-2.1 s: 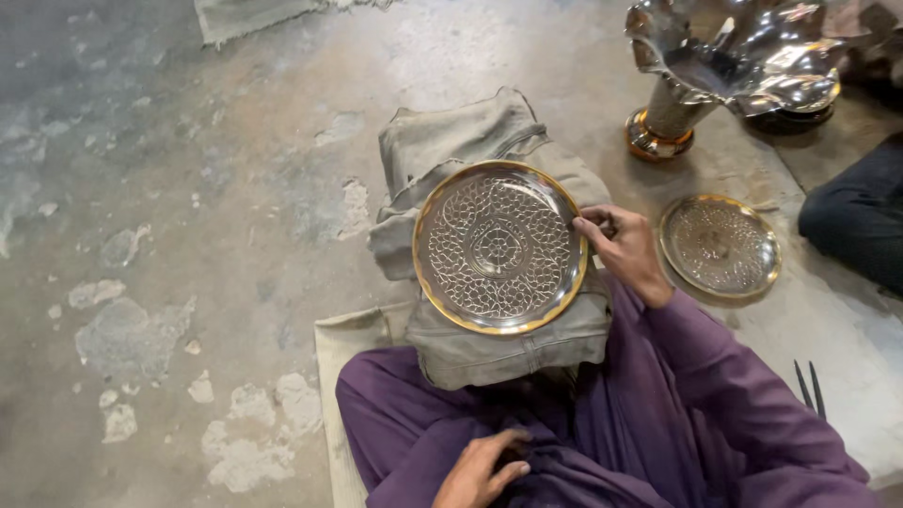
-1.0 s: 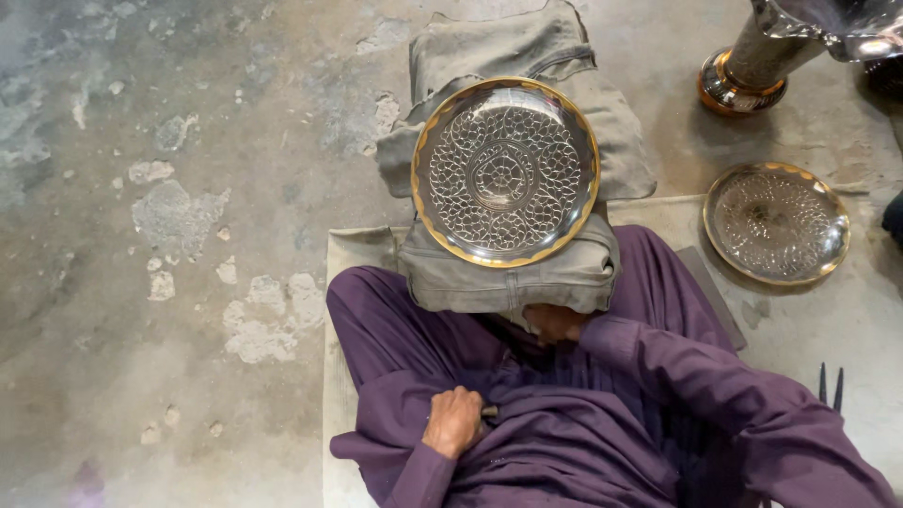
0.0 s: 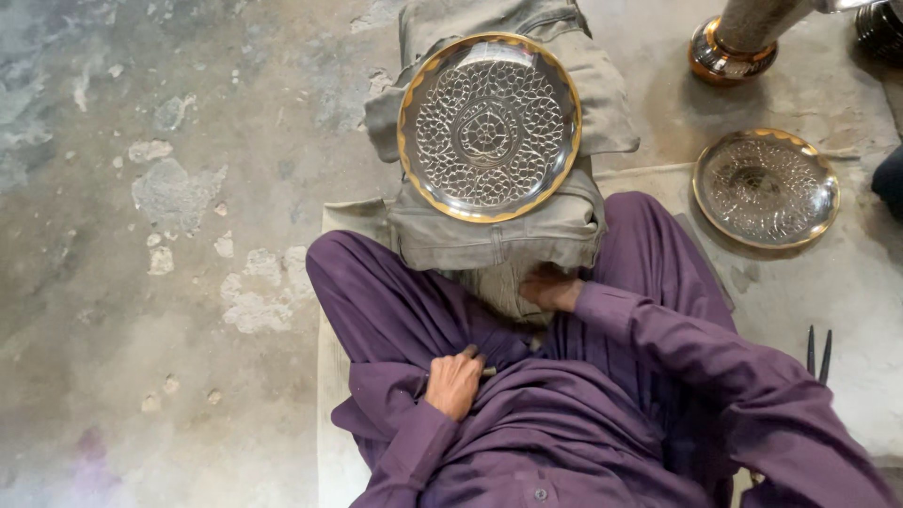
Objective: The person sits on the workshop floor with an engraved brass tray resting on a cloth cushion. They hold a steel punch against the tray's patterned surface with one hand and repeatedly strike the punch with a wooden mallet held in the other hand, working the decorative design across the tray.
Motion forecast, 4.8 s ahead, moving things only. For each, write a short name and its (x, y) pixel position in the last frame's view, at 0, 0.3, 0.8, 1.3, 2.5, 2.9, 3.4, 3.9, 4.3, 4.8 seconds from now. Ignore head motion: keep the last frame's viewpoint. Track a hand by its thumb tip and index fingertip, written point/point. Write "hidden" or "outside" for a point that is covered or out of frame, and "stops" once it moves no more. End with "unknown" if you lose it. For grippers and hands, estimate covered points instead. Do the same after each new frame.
steel punch: (488, 371) (483, 376) hidden hidden (372, 220) (341, 235) (318, 155) (290, 52) outside (300, 200)
twisted pale cord: hidden hidden (517, 298) (518, 212) (541, 235) (551, 235) (539, 224) stops
left hand: (486, 359)/(487, 359) (480, 372)/(482, 371) (450, 302)/(440, 304) (415, 165)/(438, 162) (406, 206)/(388, 208) (381, 223)/(371, 217) (790, 408)/(852, 383) (537, 139)/(548, 127) outside (327, 185)/(316, 178)
right hand: (522, 304)/(512, 299) (486, 313)/(485, 306) (591, 307)/(581, 309) (605, 196)/(607, 189) (619, 163)/(606, 153) (661, 267)/(645, 231) unknown

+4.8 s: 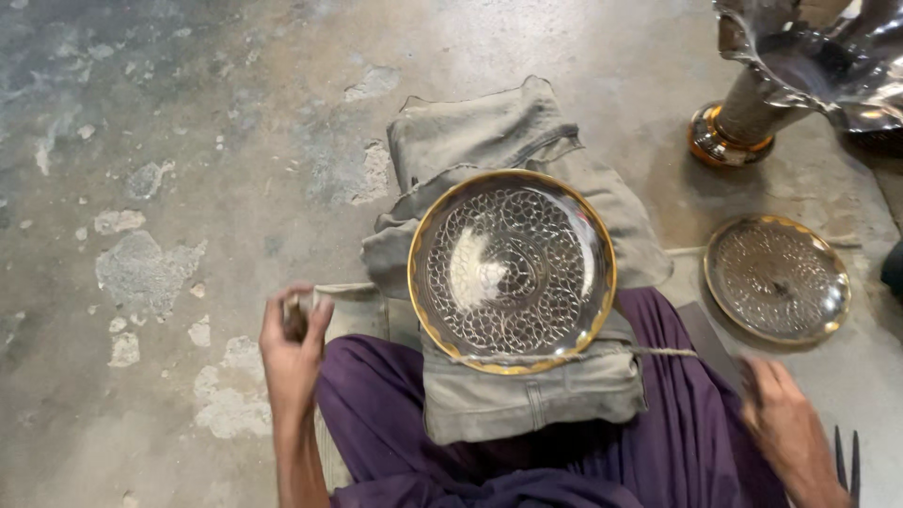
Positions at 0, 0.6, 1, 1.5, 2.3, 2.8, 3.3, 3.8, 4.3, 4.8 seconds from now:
steel punch: (293, 317) (315, 349) (362, 306) (499, 279) (518, 293) (523, 295) (520, 294) (524, 298) stops
wooden stick mallet: hidden hidden (885, 451) (733, 326) (669, 268) (644, 257) (653, 239) (635, 235) (680, 260) (685, 260)
left hand: (325, 300)/(312, 289) (333, 349)/(309, 335) (386, 318)/(354, 290) (511, 308)/(489, 257) (535, 316)/(518, 276) stops
right hand: (735, 378)/(734, 352) (745, 451)/(748, 441) (810, 430)/(824, 432) (683, 381)/(684, 372) (680, 346)/(693, 295) (685, 297)/(652, 230) (686, 272)/(631, 214) (687, 277)/(634, 210) (692, 273)/(634, 227) (689, 280)/(629, 223)

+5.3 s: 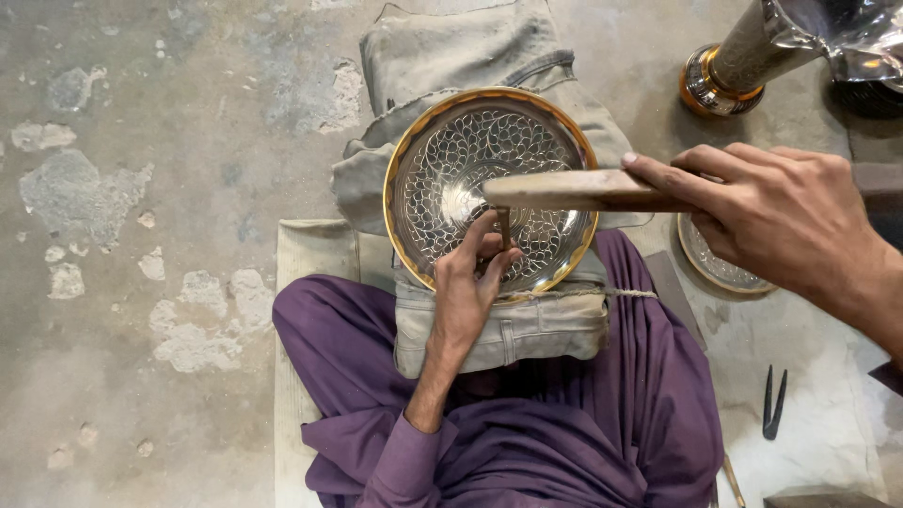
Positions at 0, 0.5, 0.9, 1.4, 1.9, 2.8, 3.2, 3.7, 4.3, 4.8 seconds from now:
wooden stick mallet: (684, 189) (660, 189) (654, 177) (674, 184) (672, 186) (670, 193) (640, 168) (644, 181) (634, 181) (630, 162)
right hand: (683, 208)/(638, 157) (673, 205)/(629, 158) (677, 204)/(641, 139) (678, 198)/(637, 150) (677, 205)/(635, 153) (674, 202)/(636, 156) (672, 208)/(633, 150) (676, 210)/(640, 150) (667, 209)/(632, 156) (662, 212)/(632, 153)

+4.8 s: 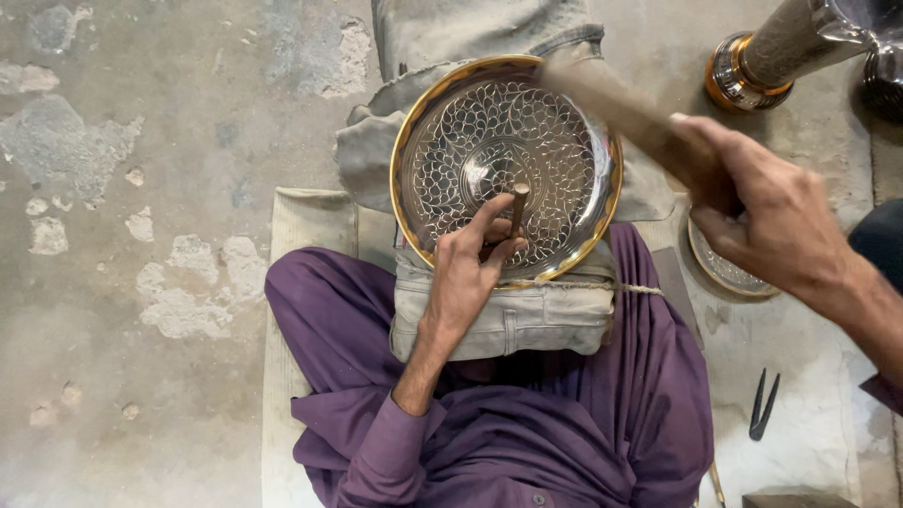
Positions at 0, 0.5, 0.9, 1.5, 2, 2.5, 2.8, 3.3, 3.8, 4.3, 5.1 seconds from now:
wooden stick mallet: (663, 144) (674, 168) (664, 155) (693, 195) (666, 173) (673, 184) (664, 163) (671, 186) (683, 192) (694, 192) (693, 199)
right hand: (691, 201)/(667, 135) (710, 207)/(686, 136) (697, 205)/(667, 136) (692, 207)/(659, 149) (698, 215)/(666, 148) (696, 212)/(670, 149) (694, 222)/(675, 153) (698, 221)/(674, 157) (695, 216)/(679, 156) stops

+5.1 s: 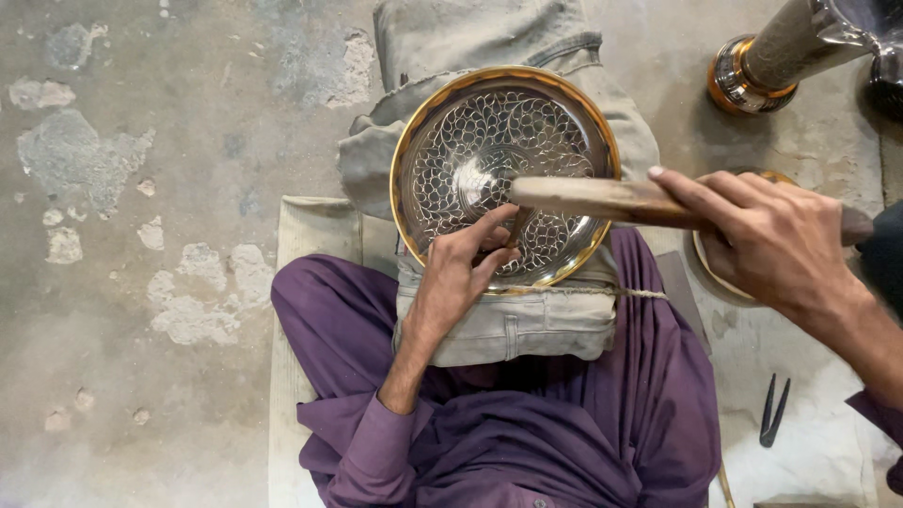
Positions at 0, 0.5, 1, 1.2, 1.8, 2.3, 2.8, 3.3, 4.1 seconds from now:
wooden stick mallet: (689, 209) (682, 211) (671, 207) (677, 210) (651, 171) (648, 186) (660, 164) (666, 159) (656, 176)

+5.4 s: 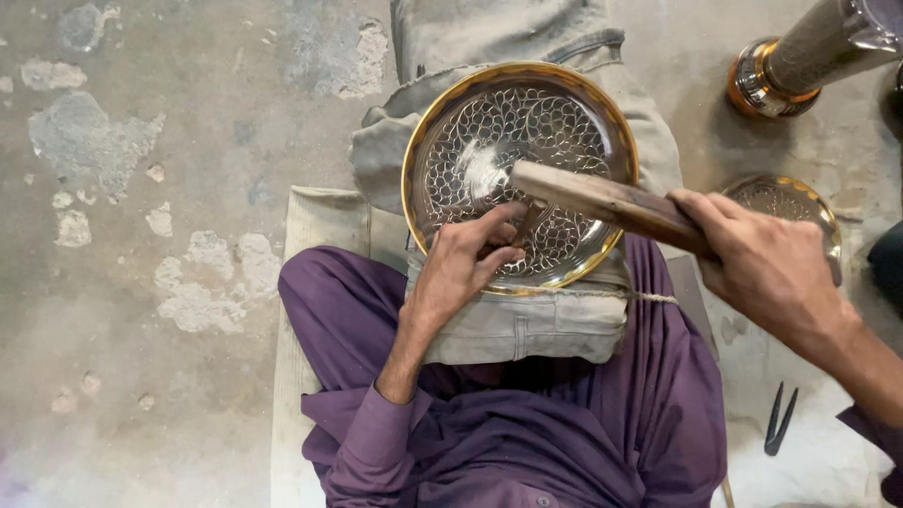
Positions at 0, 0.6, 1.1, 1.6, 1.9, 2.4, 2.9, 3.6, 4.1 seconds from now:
wooden stick mallet: (674, 224) (680, 193) (683, 204) (693, 217) (681, 167) (725, 158) (678, 203) (685, 219) (684, 217)
right hand: (689, 242)/(686, 189) (699, 240)/(710, 163) (703, 231)/(690, 169) (709, 239)/(691, 179) (706, 241)/(706, 169) (692, 233)/(700, 169) (702, 238)/(702, 171) (699, 242)/(691, 180) (700, 242)/(688, 180)

